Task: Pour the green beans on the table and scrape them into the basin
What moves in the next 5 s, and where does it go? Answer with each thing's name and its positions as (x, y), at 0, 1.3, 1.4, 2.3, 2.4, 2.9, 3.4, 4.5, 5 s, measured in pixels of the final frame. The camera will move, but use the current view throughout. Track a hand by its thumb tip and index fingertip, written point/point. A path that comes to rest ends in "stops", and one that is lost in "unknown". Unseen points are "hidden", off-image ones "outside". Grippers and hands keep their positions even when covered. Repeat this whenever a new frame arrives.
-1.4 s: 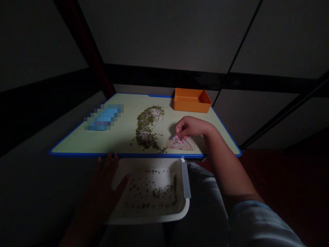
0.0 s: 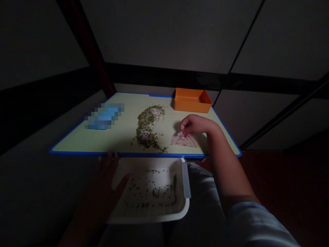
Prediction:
pink translucent protractor: (185, 140) (180, 147) (180, 147) (178, 148) (178, 147) (178, 146) (176, 147) (170, 146) (170, 146)
right hand: (181, 135)/(184, 136) (175, 144)/(180, 143) (175, 144)/(180, 143) (173, 143)/(179, 143) (173, 142)/(179, 142) (172, 141)/(178, 141) (171, 144)/(177, 144) (165, 141)/(170, 143) (166, 141)/(171, 143)

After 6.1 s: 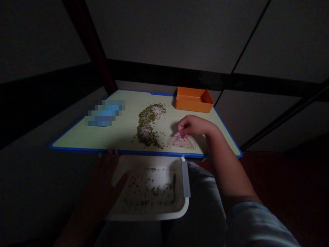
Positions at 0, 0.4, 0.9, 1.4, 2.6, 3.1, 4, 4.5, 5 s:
pink translucent protractor: (181, 141) (183, 142) (182, 145) (180, 145) (182, 144) (180, 145) (180, 140) (182, 132) (177, 128)
right hand: (177, 136)/(182, 138) (179, 138)/(184, 139) (177, 141)/(182, 141) (175, 142)/(180, 142) (177, 141)/(181, 141) (175, 141)/(181, 142) (180, 134)/(181, 136) (182, 125)/(185, 126) (176, 120)/(179, 121)

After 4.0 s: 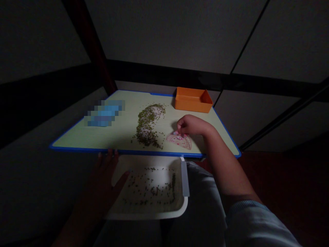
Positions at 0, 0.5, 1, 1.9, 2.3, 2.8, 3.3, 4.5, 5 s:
pink translucent protractor: (179, 139) (182, 132) (176, 127) (175, 126) (176, 127) (165, 133) (173, 138) (182, 146) (180, 143)
right hand: (180, 133)/(180, 136) (181, 125)/(184, 126) (176, 120)/(178, 121) (175, 118)/(177, 120) (175, 120)/(178, 122) (162, 126)/(165, 128) (167, 133)/(172, 135) (176, 142)/(180, 141) (175, 138)/(180, 139)

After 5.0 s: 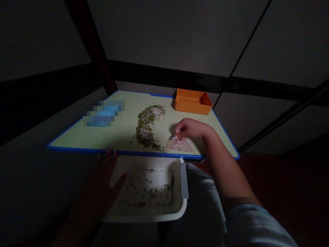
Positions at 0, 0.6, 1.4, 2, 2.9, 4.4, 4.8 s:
pink translucent protractor: (179, 145) (181, 147) (177, 147) (178, 145) (186, 140) (183, 142) (181, 141)
right hand: (175, 139)/(180, 140) (175, 143)/(179, 143) (172, 143)/(177, 143) (174, 141)/(179, 140) (183, 134)/(186, 136) (179, 138)/(184, 139) (178, 135)/(181, 137)

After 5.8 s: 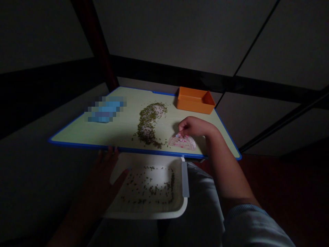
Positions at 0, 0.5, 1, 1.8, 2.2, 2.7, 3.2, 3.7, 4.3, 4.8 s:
pink translucent protractor: (182, 141) (180, 144) (179, 146) (183, 139) (185, 135) (182, 126) (181, 126) (172, 132) (178, 140) (182, 141)
right hand: (177, 137)/(182, 137) (175, 139)/(180, 139) (173, 141)/(179, 141) (182, 133)/(184, 135) (187, 128)/(188, 130) (184, 120)/(186, 120) (181, 119)/(184, 120) (170, 125)/(173, 128) (173, 134)/(177, 136) (178, 137)/(181, 138)

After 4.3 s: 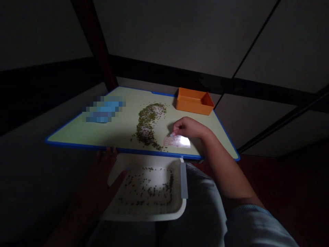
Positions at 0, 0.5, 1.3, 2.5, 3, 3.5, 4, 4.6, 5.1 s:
pink translucent protractor: (177, 141) (181, 142) (179, 145) (176, 147) (175, 147) (173, 147) (171, 147) (181, 138) (186, 130)
right hand: (173, 135)/(177, 137) (177, 138)/(180, 139) (174, 141)/(178, 141) (170, 142)/(176, 143) (169, 142)/(176, 142) (169, 142)/(175, 142) (164, 141)/(172, 142) (180, 133)/(182, 135) (187, 122)/(189, 126)

